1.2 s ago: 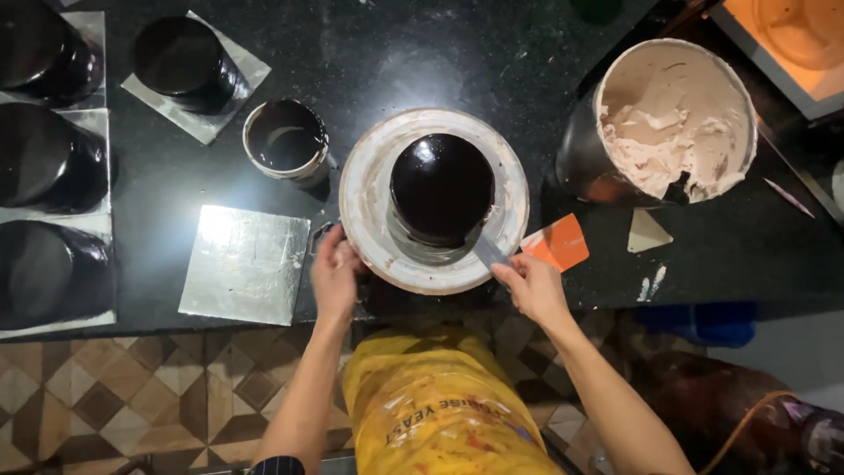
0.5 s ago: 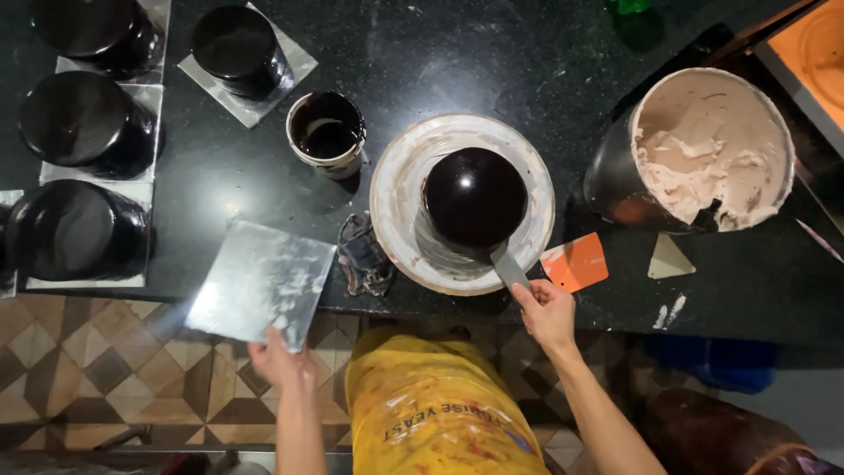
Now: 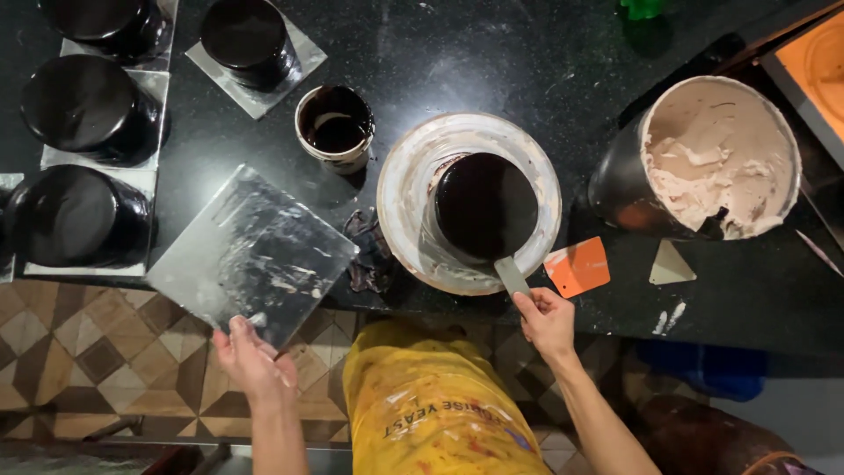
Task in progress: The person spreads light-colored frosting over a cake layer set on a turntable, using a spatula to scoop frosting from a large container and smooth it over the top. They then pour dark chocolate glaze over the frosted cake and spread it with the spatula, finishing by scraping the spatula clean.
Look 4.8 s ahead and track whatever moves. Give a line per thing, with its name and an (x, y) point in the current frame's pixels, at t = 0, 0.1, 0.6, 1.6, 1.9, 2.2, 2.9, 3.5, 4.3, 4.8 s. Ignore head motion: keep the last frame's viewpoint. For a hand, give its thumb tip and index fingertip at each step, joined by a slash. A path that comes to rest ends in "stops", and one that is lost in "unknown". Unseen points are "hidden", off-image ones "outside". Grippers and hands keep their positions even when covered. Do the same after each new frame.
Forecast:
chocolate-glazed round cake: (484, 207) (485, 206) (463, 210) (218, 279) (234, 227) (231, 180) stops
square silver cake board: (253, 261) (269, 256) (420, 224) (234, 288) (237, 238) (239, 186) stops
long metal icing spatula: (514, 280) (517, 280) (509, 290) (410, 332) (435, 324) (484, 292) (550, 263) (532, 265) (701, 246) (724, 282)
round white cake turntable: (470, 205) (470, 205) (470, 205) (470, 205) (470, 205) (470, 205) (465, 201) (469, 209) (455, 192) (455, 192)
left hand: (233, 322)/(230, 320) (250, 315)/(245, 313) (378, 253)/(389, 241) (209, 335)/(220, 319) (211, 271)/(225, 260) (202, 245)/(210, 236) (457, 310)/(459, 311) (409, 259)/(417, 261) (390, 255)/(388, 230) (385, 258)/(388, 226)
right hand: (518, 295)/(520, 303) (521, 295)/(522, 302) (515, 306)/(518, 314) (434, 340)/(428, 343) (459, 343)/(454, 342) (506, 323)/(497, 308) (560, 296)/(564, 271) (538, 299)/(540, 271) (680, 289)/(704, 266) (705, 309)/(703, 295)

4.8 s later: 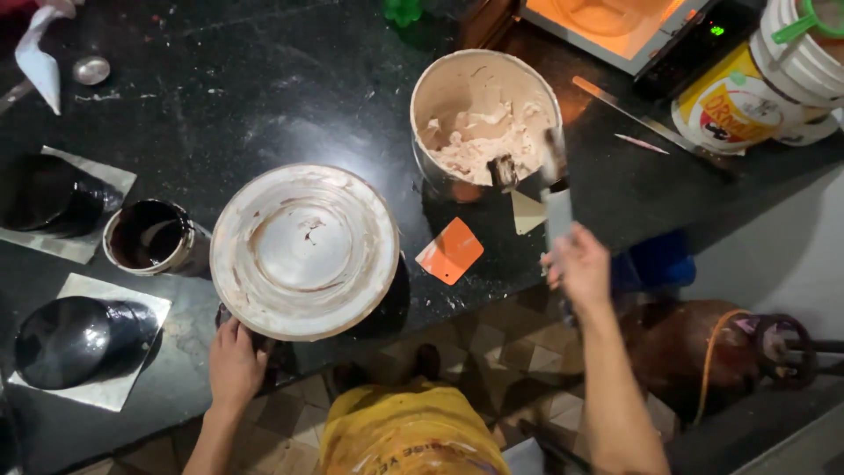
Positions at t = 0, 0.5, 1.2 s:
long metal icing spatula: (558, 215) (513, 209) (518, 263)
dark stained rag: (243, 330) (243, 330) (234, 365)
left hand: (263, 343)/(248, 313) (266, 338)/(241, 308) (249, 377)/(216, 368)
right hand: (553, 248)/(551, 234) (522, 262)/(525, 230) (532, 293)/(531, 301)

